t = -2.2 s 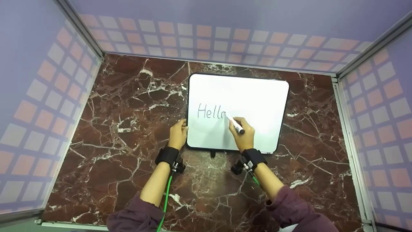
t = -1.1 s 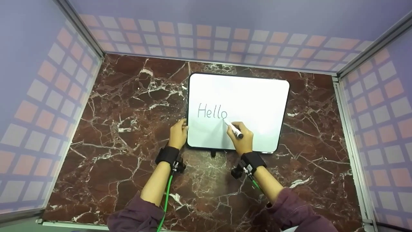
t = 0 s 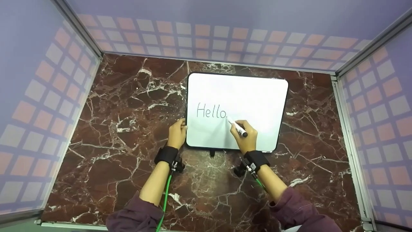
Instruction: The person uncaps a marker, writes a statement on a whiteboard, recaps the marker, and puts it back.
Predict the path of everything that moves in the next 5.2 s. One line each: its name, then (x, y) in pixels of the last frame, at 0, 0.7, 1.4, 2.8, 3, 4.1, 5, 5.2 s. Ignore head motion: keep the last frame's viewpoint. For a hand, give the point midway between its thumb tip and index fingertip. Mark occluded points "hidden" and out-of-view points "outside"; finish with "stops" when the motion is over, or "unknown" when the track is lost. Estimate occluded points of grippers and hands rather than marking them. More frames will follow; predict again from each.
white marker with black end: (238, 128) (238, 128) (242, 122) (244, 124) (244, 123) (244, 129) (247, 124) (249, 125)
right hand: (232, 121) (233, 121) (237, 115) (239, 117) (239, 116) (239, 122) (242, 116) (243, 116)

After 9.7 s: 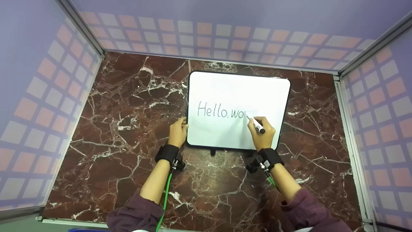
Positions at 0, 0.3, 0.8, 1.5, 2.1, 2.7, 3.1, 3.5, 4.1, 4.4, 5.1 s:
white marker with black end: (256, 124) (255, 124) (255, 128) (256, 126) (257, 124) (262, 122) (262, 119) (261, 124) (260, 128) stops
right hand: (251, 117) (251, 116) (250, 121) (252, 118) (254, 117) (257, 114) (257, 112) (256, 116) (256, 121) stops

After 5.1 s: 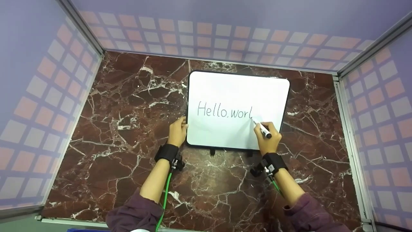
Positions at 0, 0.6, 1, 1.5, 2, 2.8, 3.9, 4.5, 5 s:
white marker with black end: (262, 129) (269, 127) (269, 126) (266, 124) (265, 128) (267, 128) (270, 123) (269, 126) (267, 130)
right hand: (258, 122) (264, 120) (264, 119) (262, 118) (259, 121) (262, 120) (265, 115) (264, 119) (263, 122)

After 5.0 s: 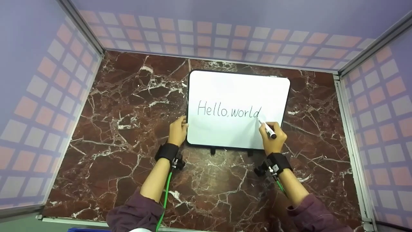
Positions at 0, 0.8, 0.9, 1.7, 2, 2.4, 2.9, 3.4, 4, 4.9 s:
white marker with black end: (267, 129) (269, 129) (270, 130) (278, 118) (278, 119) (277, 123) (276, 126) (276, 127) (275, 128) (281, 125)
right hand: (263, 122) (264, 122) (265, 122) (273, 111) (273, 111) (272, 116) (272, 119) (271, 121) (271, 122) (276, 116)

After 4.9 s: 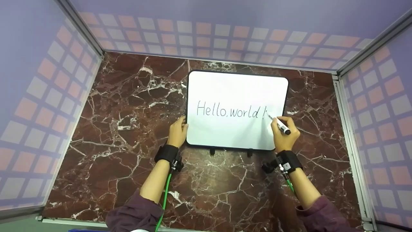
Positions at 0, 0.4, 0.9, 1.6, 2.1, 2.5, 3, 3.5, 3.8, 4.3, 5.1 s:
white marker with black end: (280, 125) (280, 125) (278, 122) (277, 123) (270, 121) (264, 123) (255, 129) (251, 132) stops
black marker cap: hidden hidden hidden (168, 140) (177, 127) (194, 122) (209, 124) (219, 126) (222, 128) (226, 131) (228, 130)
left hand: (184, 117) (178, 115) (169, 126) (168, 137) (181, 124) (194, 120) (208, 121) (218, 124) (221, 126) (226, 129) (229, 128)
right hand: (274, 116) (274, 116) (272, 116) (273, 117) (268, 119) (262, 123) (253, 127) (249, 130) (248, 132) stops

